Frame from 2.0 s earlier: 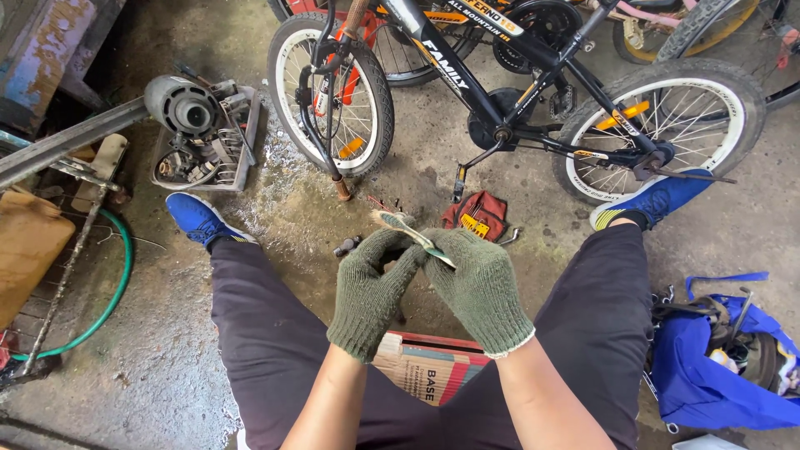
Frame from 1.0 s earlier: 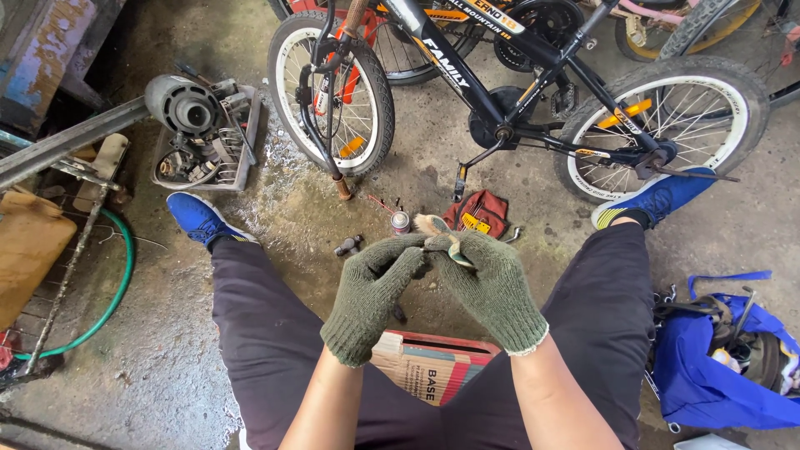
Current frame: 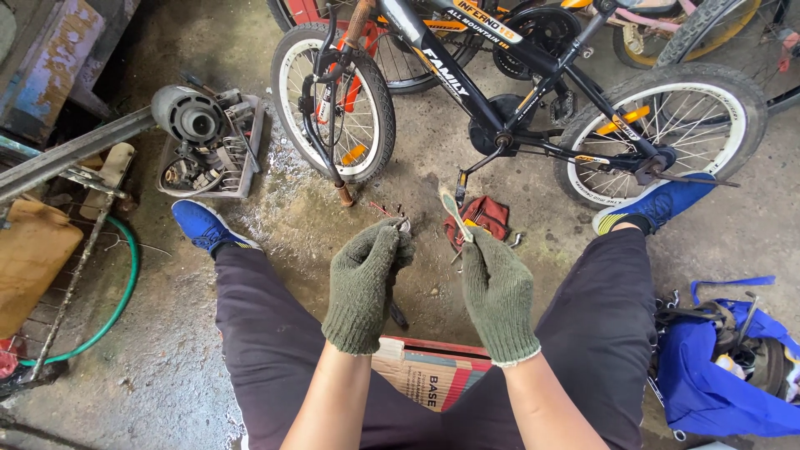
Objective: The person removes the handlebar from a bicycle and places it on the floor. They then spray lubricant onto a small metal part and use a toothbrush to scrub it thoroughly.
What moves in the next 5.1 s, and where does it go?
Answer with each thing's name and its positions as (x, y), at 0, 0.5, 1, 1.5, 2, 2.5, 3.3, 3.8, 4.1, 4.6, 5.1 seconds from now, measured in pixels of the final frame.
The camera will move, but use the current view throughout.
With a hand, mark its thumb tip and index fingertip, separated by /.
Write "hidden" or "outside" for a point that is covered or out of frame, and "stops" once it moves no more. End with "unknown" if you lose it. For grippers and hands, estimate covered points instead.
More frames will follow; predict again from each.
worn white and green toothbrush: (464, 230) (444, 244) (431, 253) (441, 244) (454, 241) (442, 257) (456, 245) (457, 249) (460, 240) (459, 243) (454, 252)
small metal bolt-like part: (400, 225) (402, 227) (404, 228) (406, 229) (403, 231) (404, 231) (407, 243) (415, 238) stops
left hand: (394, 228)/(400, 223) (396, 230)/(403, 229) (400, 235)/(407, 235) (399, 237)/(406, 234) (396, 238)/(402, 235) (398, 237)/(404, 235) (403, 246)/(411, 252) (410, 245)/(415, 248) (420, 242)/(427, 249) (421, 242)/(428, 248) (416, 244)/(422, 246)
right hand: (465, 248)/(466, 231) (449, 258)/(448, 240) (445, 265)/(443, 247) (451, 259)/(451, 243) (459, 262)/(459, 243) (452, 271)/(450, 252) (459, 263)/(460, 249) (460, 265)/(461, 251) (463, 259)/(463, 245) (463, 261)/(466, 248) (460, 266)/(461, 253)

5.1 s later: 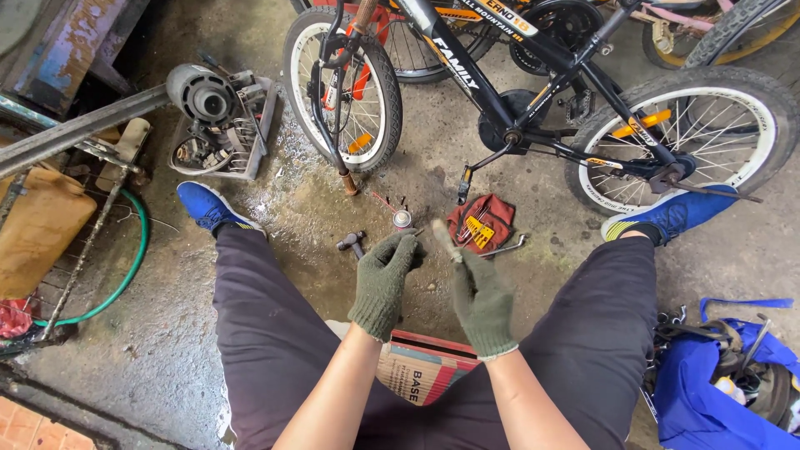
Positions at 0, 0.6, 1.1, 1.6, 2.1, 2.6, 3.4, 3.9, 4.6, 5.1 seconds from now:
worn white and green toothbrush: (452, 251) (436, 256) (444, 253) (449, 249) (455, 240) (454, 243) (438, 254) (439, 257) stops
right hand: (458, 266)/(460, 252) (446, 267)/(445, 251) (458, 266)/(459, 250) (454, 265)/(459, 249) (457, 260)/(460, 246) (455, 260)/(458, 247) (442, 268)/(445, 256) (443, 269)/(444, 257) (441, 280)/(438, 270) (444, 283)/(438, 282)

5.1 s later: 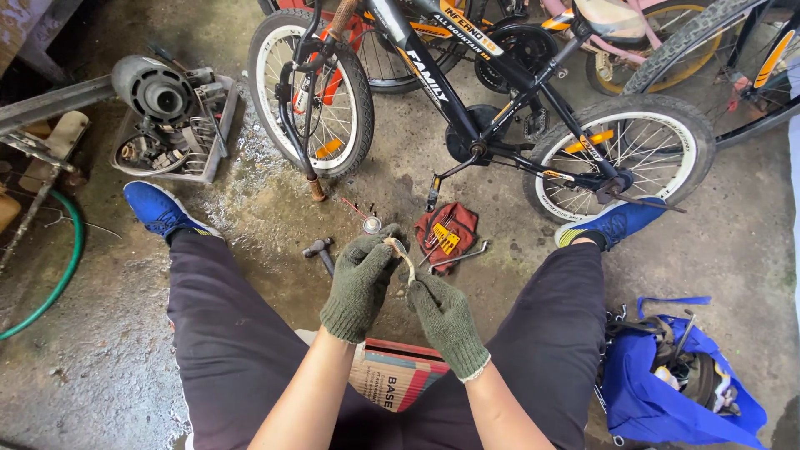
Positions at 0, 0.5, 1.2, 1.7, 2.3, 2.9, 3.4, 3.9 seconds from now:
worn white and green toothbrush: (410, 266) (416, 266) (421, 266) (421, 265) (422, 275) (421, 274) (421, 281) (426, 288)
small metal bolt-like part: hidden hidden hidden hidden hidden (398, 259) (388, 256) (377, 253)
left hand: (392, 240)/(388, 247) (396, 247)/(386, 226) (400, 260)/(390, 223) (399, 257)/(387, 217) (405, 267)/(393, 221) (400, 276)/(391, 228) (401, 285)/(400, 229) (374, 269)/(371, 214)
right hand: (416, 286)/(409, 284) (422, 286)/(415, 294) (425, 294)/(421, 276) (423, 285)/(423, 271) (421, 290)/(424, 277) (421, 292)/(422, 279) (425, 307)/(421, 283) (430, 314)/(425, 298)

